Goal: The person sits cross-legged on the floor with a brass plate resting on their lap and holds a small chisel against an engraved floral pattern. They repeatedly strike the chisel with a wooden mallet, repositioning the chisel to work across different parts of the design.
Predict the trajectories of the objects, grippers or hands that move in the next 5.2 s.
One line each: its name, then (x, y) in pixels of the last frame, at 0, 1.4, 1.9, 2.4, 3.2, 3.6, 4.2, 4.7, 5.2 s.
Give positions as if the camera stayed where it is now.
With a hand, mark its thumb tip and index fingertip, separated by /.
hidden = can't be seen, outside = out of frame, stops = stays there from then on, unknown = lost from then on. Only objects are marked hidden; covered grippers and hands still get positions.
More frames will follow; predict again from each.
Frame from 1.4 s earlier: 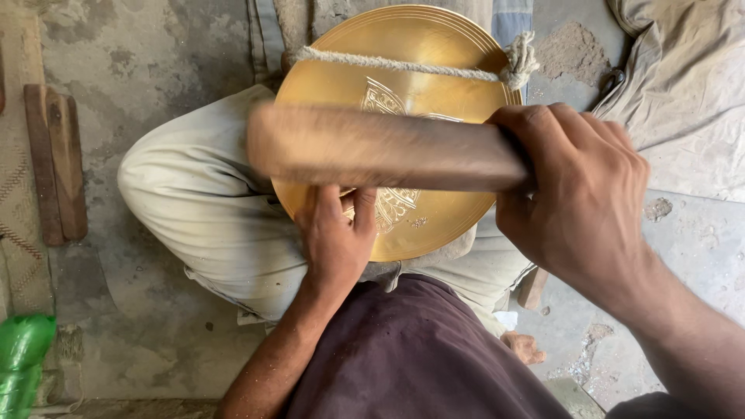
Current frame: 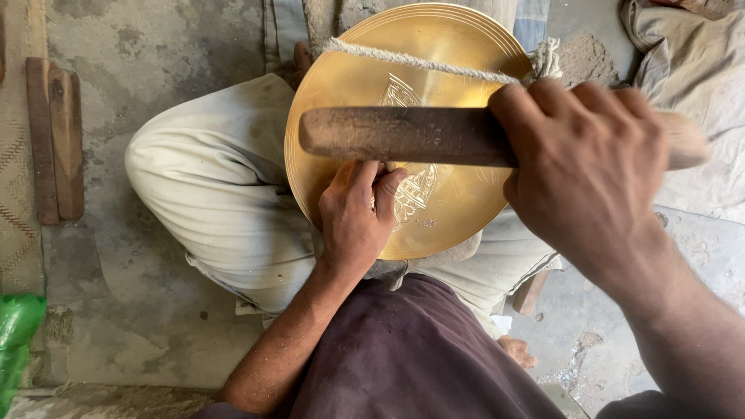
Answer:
wooden mallet stick: (501, 137) (553, 215) (471, 278) (471, 278) (471, 278) (471, 278) (471, 278) (532, 254) (555, 120)
small metal chisel: (385, 170) (327, 202) (278, 287) (298, 297) hidden hidden hidden (385, 185) (393, 178)
left hand: (402, 167)/(382, 166) (362, 194)/(338, 183) (314, 276)/(282, 271) (330, 290)/(300, 285) (419, 363)/(412, 354) (451, 368)/(448, 350) (491, 378)/(488, 348) (404, 201)/(386, 175) (408, 191)/(396, 176)
right hand: (530, 124)/(512, 105) (515, 247)/(543, 238) outside unknown

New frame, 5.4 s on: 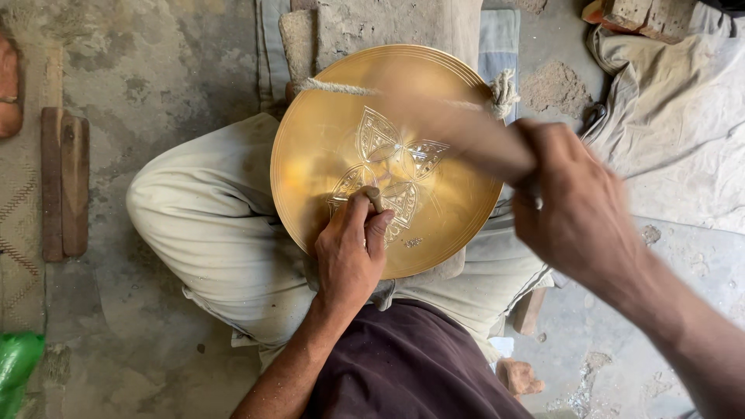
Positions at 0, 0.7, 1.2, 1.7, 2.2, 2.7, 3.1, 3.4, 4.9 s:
wooden mallet stick: (489, 142) (545, 101) (530, 108) (500, 153) (533, 182) (504, 175) (507, 153) (528, 183) (530, 183)
small metal chisel: (375, 200) (376, 204) (376, 206) (376, 206) (378, 212) (378, 207) (376, 208) hidden (346, 197)
left hand: (392, 212)/(376, 199) (389, 214)/(378, 201) (390, 216)/(378, 203) (389, 217)/(377, 205) (390, 219)/(378, 198) (391, 218)/(379, 201) (388, 218)/(377, 201) (389, 219)/(378, 198) (367, 210)/(349, 194)
right hand: (520, 174)/(530, 129) (526, 172)/(524, 133) (535, 170)/(536, 120) (538, 184)/(538, 141) (533, 183)/(512, 151) (528, 181)/(522, 153) (522, 181)/(524, 142) (534, 177)/(516, 148) (563, 209)/(564, 171)

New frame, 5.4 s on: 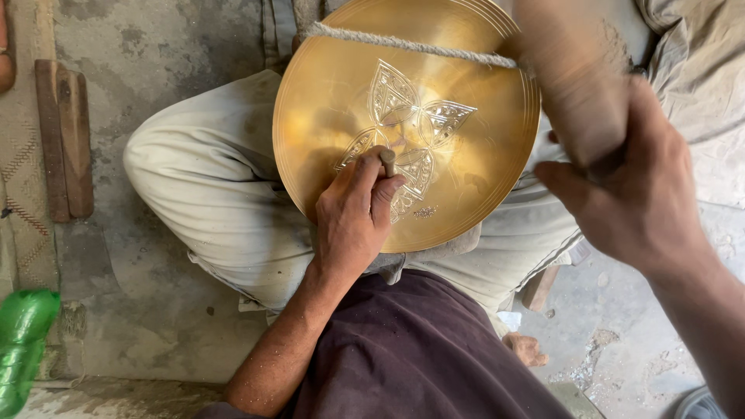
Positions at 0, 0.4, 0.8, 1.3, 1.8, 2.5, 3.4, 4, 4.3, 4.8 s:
wooden mallet stick: (579, 93) (553, 123) (551, 129) (563, 126) (566, 127) (546, 134) (565, 141) (551, 123) (542, 120) (549, 117)
small metal chisel: (388, 164) (387, 166) (388, 165) (389, 167) (389, 163) (388, 166) (385, 172) (352, 159) (372, 155) (380, 158)
left hand: (402, 175)/(389, 159) (402, 175)/(387, 157) (402, 176)/(389, 160) (401, 175)/(390, 156) (401, 175)/(390, 155) (401, 180)/(390, 166) (398, 179)/(383, 163) (371, 172)/(355, 144) (392, 169)/(376, 147) (396, 165)/(379, 148)
right hand: (549, 158)/(576, 99) (565, 120)/(543, 87) (570, 141)/(556, 88) (569, 126)/(553, 92) (560, 136)/(569, 86) (568, 127)/(560, 89) (574, 120)/(562, 103) (603, 149)/(591, 101) (599, 148)/(590, 103) (560, 102)/(553, 84)

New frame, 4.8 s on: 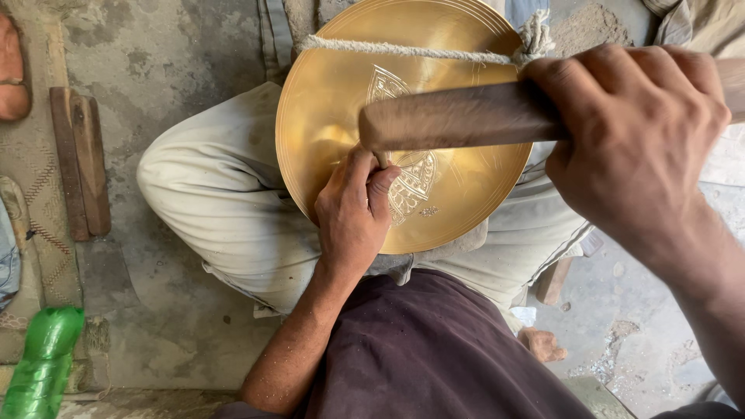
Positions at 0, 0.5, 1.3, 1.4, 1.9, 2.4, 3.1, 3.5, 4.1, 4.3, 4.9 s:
wooden mallet stick: (547, 108) (547, 105) (547, 114) (511, 88) (512, 85) (586, 154) (558, 248) (553, 245) (569, 179) (559, 197) (565, 177)
small metal chisel: (383, 159) (385, 160) (385, 163) (382, 158) (382, 158) (270, 210) (312, 243) (401, 168) (409, 168) (416, 174) (417, 172)
left hand: (399, 166)/(381, 150) (401, 168)/(383, 157) (401, 169)/(384, 159) (398, 170)/(382, 156) (399, 171)/(384, 161) (297, 212)/(274, 199) (335, 247)/(315, 225) (415, 186)/(407, 156) (416, 188)/(410, 158) (421, 192)/(418, 164) (420, 194)/(422, 163)
right hand: (557, 92)/(549, 75) (569, 83)/(544, 62) (572, 100)/(550, 84) (570, 96)/(545, 69) (564, 101)/(552, 92) (547, 191)/(577, 176) (525, 244)/(537, 239) (519, 247)/(542, 233) (578, 180)/(575, 148) (568, 199)/(571, 162) (574, 212)/(589, 182)

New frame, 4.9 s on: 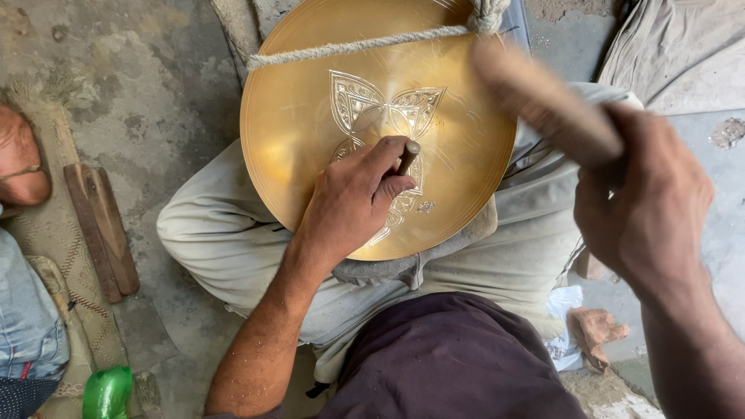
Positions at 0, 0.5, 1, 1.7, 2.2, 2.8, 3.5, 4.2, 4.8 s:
wooden mallet stick: (576, 126) (583, 114) (567, 150) (583, 136) (578, 148) (559, 164) (553, 82) (562, 130) (550, 229)
small metal chisel: (407, 158) (409, 159) (421, 167) (410, 162) (420, 167) (411, 166) (373, 169) (390, 188) (447, 196)
left hand: (416, 182)/(410, 148) (418, 183)/(412, 149) (422, 185)/(426, 154) (418, 186)/(412, 153) (419, 189)/(420, 158) (418, 186)/(413, 155) (401, 178)/(378, 177) (414, 184)/(398, 168) (421, 201)/(457, 185)
right hand: (597, 162)/(605, 124) (583, 147)/(582, 113) (565, 188)/(573, 147) (585, 167)/(592, 119) (571, 182)/(581, 147) (584, 177)/(595, 131) (574, 116)/(576, 51) (575, 126)/(549, 81) (553, 236)/(568, 210)

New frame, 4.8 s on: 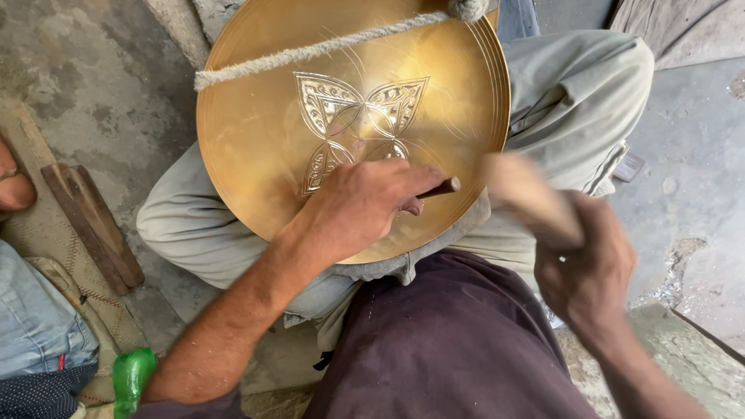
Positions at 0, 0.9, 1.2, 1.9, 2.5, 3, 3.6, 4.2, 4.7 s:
wooden mallet stick: (545, 213) (557, 179) (531, 115) (458, 116) (420, 172) (489, 67) (541, 90) (513, 72) (488, 104)
small metal chisel: (436, 189) (401, 172) (345, 200) (358, 193) (370, 178) (382, 165) (363, 161) (372, 159) (364, 187)
left hand: (409, 194)/(446, 176) (410, 183)/(402, 160) (373, 187)/(357, 192) (386, 182)/(366, 186) (389, 189)/(381, 195) (406, 172)/(381, 166) (390, 165)/(368, 156) (402, 168)/(372, 161) (392, 186)/(363, 180)
right hand: (548, 219)/(564, 194) (568, 185)/(567, 146) (587, 119)/(566, 76) (485, 87)/(442, 77) (453, 130)/(390, 110) (567, 64)/(516, 33) (598, 70)/(565, 38) (538, 53)/(514, 26) (547, 72)/(497, 54)

